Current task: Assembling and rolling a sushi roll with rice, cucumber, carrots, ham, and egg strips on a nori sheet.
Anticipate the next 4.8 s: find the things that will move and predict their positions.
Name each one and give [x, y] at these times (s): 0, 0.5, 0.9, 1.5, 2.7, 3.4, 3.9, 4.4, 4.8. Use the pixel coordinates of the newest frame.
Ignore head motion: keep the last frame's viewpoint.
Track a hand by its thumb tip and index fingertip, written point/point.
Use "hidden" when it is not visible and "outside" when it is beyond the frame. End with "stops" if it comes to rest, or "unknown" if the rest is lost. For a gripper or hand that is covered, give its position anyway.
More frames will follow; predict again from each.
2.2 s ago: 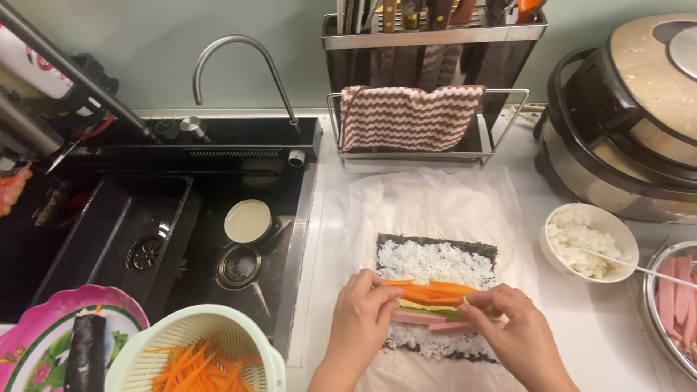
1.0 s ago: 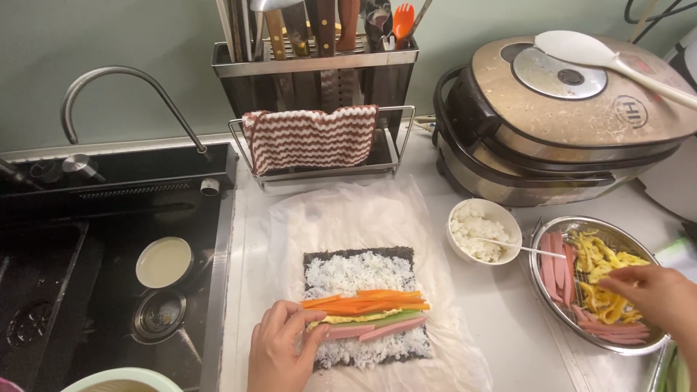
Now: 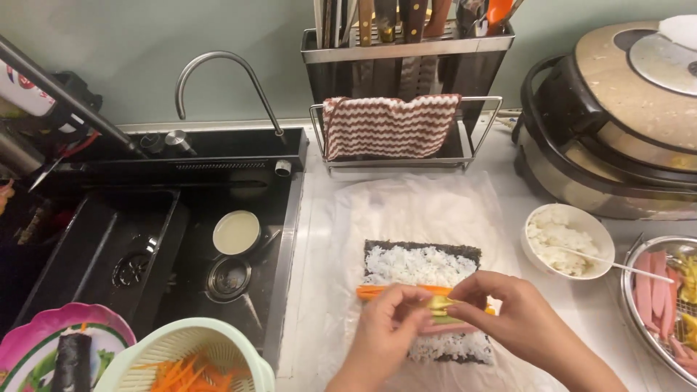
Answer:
yellow egg strip: [441, 306] [438, 298] [461, 307] [459, 306] [459, 306] hidden hidden hidden hidden
yellow egg strip: hidden hidden hidden hidden [696, 243] [375, 299] [394, 304] hidden hidden
long yellow egg strip: hidden hidden hidden hidden hidden hidden hidden [694, 263] outside
left hand: [429, 312]/[434, 298] [423, 307]/[426, 294] [449, 309]/[450, 307] [431, 306]/[430, 296] [386, 294]/[394, 276] [363, 307]/[370, 294] [390, 308]/[386, 296] [388, 307]/[380, 286] [386, 309]/[379, 289]
right hand: [448, 308]/[453, 309] [451, 303]/[451, 299] [483, 314]/[479, 311] outside [683, 259]/[678, 259] [388, 298]/[396, 301] [573, 267]/[572, 261] [678, 267]/outside outside

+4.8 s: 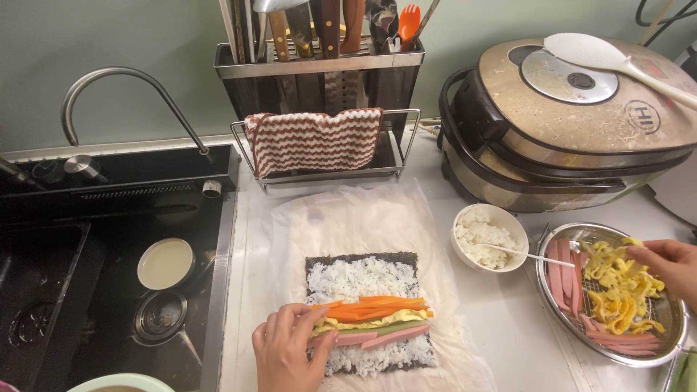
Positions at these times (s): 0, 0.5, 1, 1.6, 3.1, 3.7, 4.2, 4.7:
nori sheet with rice and fillings (sushi roll): [366, 313] [366, 313] [366, 313] [366, 313] [366, 313] [366, 313] [366, 328] [363, 333]
long yellow egg strip: [632, 246] hidden hidden [368, 322] [352, 328] [394, 317] [375, 320] hidden
left hand: [333, 331]/[325, 311] [331, 330]/[323, 309] [333, 317]/[320, 280] [356, 325]/[357, 308] [345, 327]/[337, 328] [358, 324]/[352, 327] [320, 365]/[319, 356] [382, 370]/[369, 371]

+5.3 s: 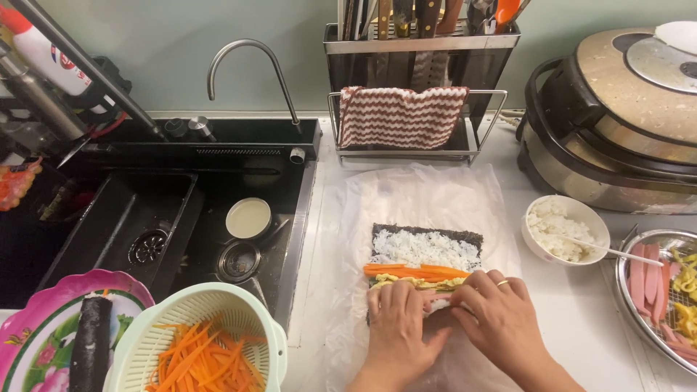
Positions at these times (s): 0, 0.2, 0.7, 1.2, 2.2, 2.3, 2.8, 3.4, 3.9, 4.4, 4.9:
nori sheet with rice and fillings (sushi roll): [427, 274] [425, 271] [426, 266] [426, 260] [431, 254] stops
left hand: [446, 323]/[425, 310] [422, 312]/[415, 287] [420, 314]/[406, 256] [420, 299]/[413, 269] [420, 252]/[395, 259] [420, 251]/[403, 261] [414, 242]/[397, 257] [399, 243]/[395, 246] [401, 234]/[396, 238] [430, 276]/[424, 235] [419, 277]/[420, 252]
right hand: [454, 306]/[461, 306] [456, 301]/[459, 292] [467, 293]/[448, 257] [451, 285]/[441, 263] [454, 259]/[450, 255] [453, 258]/[451, 250] [452, 251]/[458, 258] [448, 251]/[456, 254] [452, 252]/[457, 253] [453, 250]/[469, 250] [431, 279]/[438, 246]

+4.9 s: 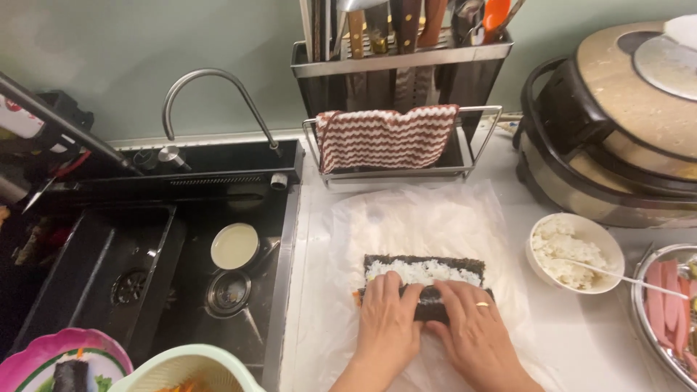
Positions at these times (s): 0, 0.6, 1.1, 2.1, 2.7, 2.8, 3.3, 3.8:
left hand: [416, 320]/[416, 292] [415, 320]/[406, 292] [417, 327]/[410, 285] [416, 318]/[418, 278] [423, 307]/[413, 275] [412, 300]/[416, 263] [424, 309]/[416, 274] [422, 307]/[416, 271]
right hand: [429, 321]/[434, 285] [436, 325]/[448, 290] [432, 321]/[429, 283] [431, 316]/[428, 283] [439, 305]/[429, 277] [444, 311]/[433, 271] [437, 311]/[433, 276] [445, 303]/[436, 270]

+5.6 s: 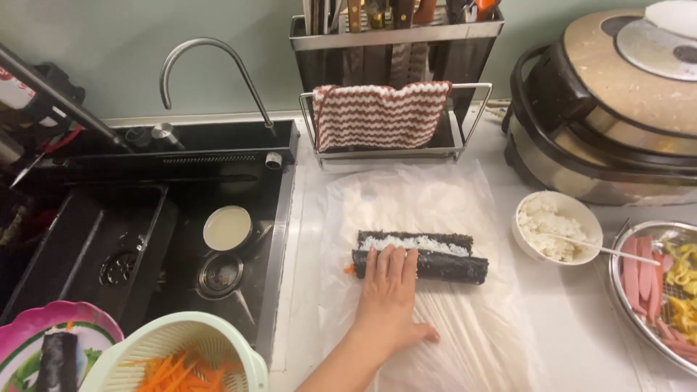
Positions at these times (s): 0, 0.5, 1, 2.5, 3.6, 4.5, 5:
nori sheet with rice and fillings (sushi roll): [420, 264] [415, 264] [409, 252] [411, 246] [415, 242] [404, 239] [413, 246]
translucent white rice paddle: [591, 246] [574, 238] [574, 194] [434, 234] [467, 221] [384, 229] [423, 219]
left hand: [442, 341]/[413, 253] [448, 314]/[431, 260] [440, 302]/[427, 254] [430, 256]/[424, 244] [437, 261]/[430, 236] [421, 244]/[420, 240] [426, 256]/[427, 249]

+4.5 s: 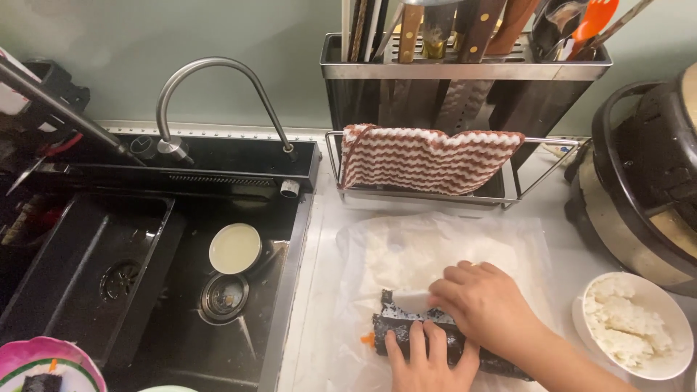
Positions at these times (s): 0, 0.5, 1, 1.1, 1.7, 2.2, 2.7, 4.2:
nori sheet with rice and fillings (sushi roll): [449, 341] [457, 342] [458, 340] [460, 340] [463, 339] [467, 340] [473, 341] [473, 341]
translucent white rice paddle: [418, 302] [468, 296] [494, 293] [505, 291] [523, 315] [500, 290] [562, 309] outside
small clump of excess rice: [441, 282] [441, 282] [441, 282] [441, 282] [441, 282] [441, 282] [438, 278] outside
left hand: [465, 334]/[466, 331] [469, 342]/[472, 337] [466, 347]/[473, 340] [467, 347]/[472, 339] [474, 349]/[476, 332] [476, 343]/[475, 332] [407, 290]/[420, 274] [680, 344]/[637, 321]
right hand: [432, 297]/[444, 295] [481, 298]/[491, 300] [508, 297]/[517, 298] [516, 298]/[526, 296] [538, 318]/[554, 317] [512, 298]/[522, 294] [590, 320]/[583, 304] outside

